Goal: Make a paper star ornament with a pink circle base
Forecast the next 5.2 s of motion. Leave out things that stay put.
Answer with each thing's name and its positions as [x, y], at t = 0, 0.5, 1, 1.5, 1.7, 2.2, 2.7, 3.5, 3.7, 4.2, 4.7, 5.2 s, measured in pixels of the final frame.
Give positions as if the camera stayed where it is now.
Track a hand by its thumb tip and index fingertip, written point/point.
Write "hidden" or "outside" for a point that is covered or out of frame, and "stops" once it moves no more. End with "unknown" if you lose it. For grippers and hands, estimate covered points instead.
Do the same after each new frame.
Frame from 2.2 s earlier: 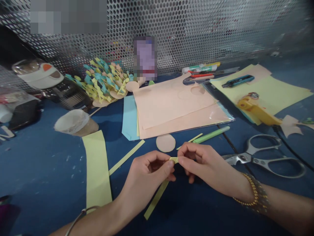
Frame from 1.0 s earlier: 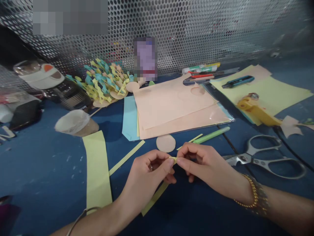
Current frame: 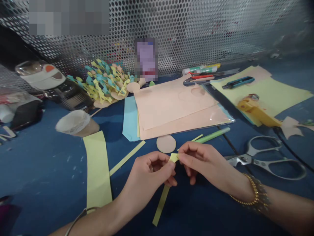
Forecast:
right hand: [175, 159]/[180, 162] [176, 159]/[181, 163] [176, 162]/[180, 168] [177, 161]/[181, 169] [177, 161]/[180, 168] [177, 160]/[180, 168] [177, 161]/[179, 167] [176, 157]/[179, 164] [176, 159]/[179, 166] [177, 163]/[180, 170] [176, 162]/[180, 169] [174, 162]/[177, 166]

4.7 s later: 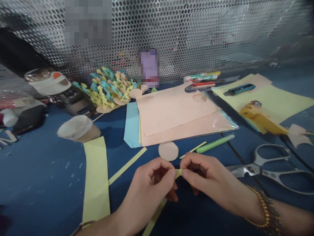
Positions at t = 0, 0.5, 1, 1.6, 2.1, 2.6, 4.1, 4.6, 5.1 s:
right hand: [180, 171]/[185, 179] [178, 171]/[181, 175] [179, 171]/[180, 174] [177, 169]/[179, 171] [178, 170]/[181, 178] [179, 168]/[182, 175] [177, 172]/[182, 177] [178, 172]/[180, 174] [179, 166]/[184, 176]

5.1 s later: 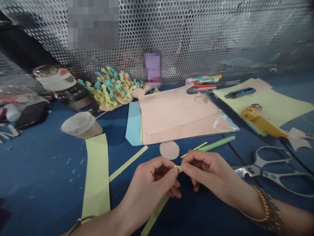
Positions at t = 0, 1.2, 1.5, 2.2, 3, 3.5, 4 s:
narrow yellow paper strip with folded end: [165, 199] [164, 199] [164, 199] [168, 199] [168, 198] [167, 202] [172, 208]
right hand: [180, 164]/[184, 174] [180, 166]/[180, 171] [179, 167]/[181, 172] [184, 164]/[184, 166] [184, 160]/[186, 164] [183, 163]/[184, 165] [182, 170]/[184, 169]

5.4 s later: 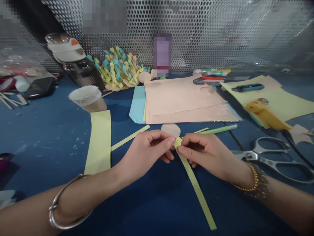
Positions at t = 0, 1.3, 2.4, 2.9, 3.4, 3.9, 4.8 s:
narrow yellow paper strip with folded end: [191, 176] [197, 175] [173, 176] stops
left hand: [177, 138]/[178, 145] [179, 145]/[176, 148] stops
right hand: [178, 149]/[184, 157] [180, 142]/[181, 144] [181, 140]/[182, 144] [180, 142]/[182, 147] [180, 138]/[180, 144] [180, 140]/[180, 146] [179, 143]/[178, 145]

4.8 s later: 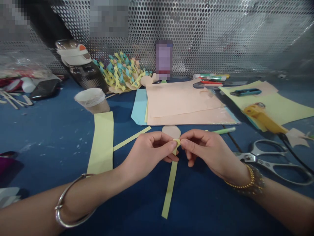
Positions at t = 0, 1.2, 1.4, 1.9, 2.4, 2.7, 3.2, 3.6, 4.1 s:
narrow yellow paper strip with folded end: [172, 176] [172, 173] [172, 174] [170, 180] [170, 179] [185, 187] [207, 166] [212, 171] [205, 162]
right hand: [179, 143]/[178, 145] [179, 141]/[180, 145] [177, 144]/[180, 147] [177, 146]/[181, 148] [178, 146]/[180, 151] [179, 147]/[182, 152] [178, 146]/[179, 150] [178, 148]/[181, 153] [181, 145]/[175, 145]

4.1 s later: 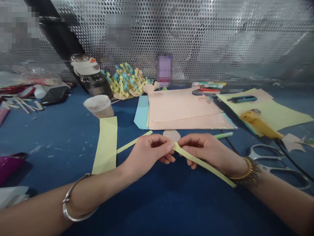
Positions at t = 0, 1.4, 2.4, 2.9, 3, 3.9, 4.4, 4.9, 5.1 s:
narrow yellow paper strip with folded end: [204, 164] [161, 137] [166, 136] [155, 136] [157, 135] [177, 139] [176, 140] [178, 143] [178, 144]
left hand: [176, 143]/[174, 149] [176, 144]/[177, 146] [176, 142]/[174, 150] [162, 133]/[153, 149] [163, 140]/[153, 162] [180, 149]/[177, 149] [178, 145]/[179, 150] stops
right hand: [181, 148]/[176, 148] [178, 154]/[179, 152] [179, 149]/[180, 151] [181, 144]/[185, 150] [182, 142]/[186, 149] [181, 150]/[183, 154] [181, 148]/[177, 142] [178, 150]/[180, 150] [180, 150]/[180, 152]

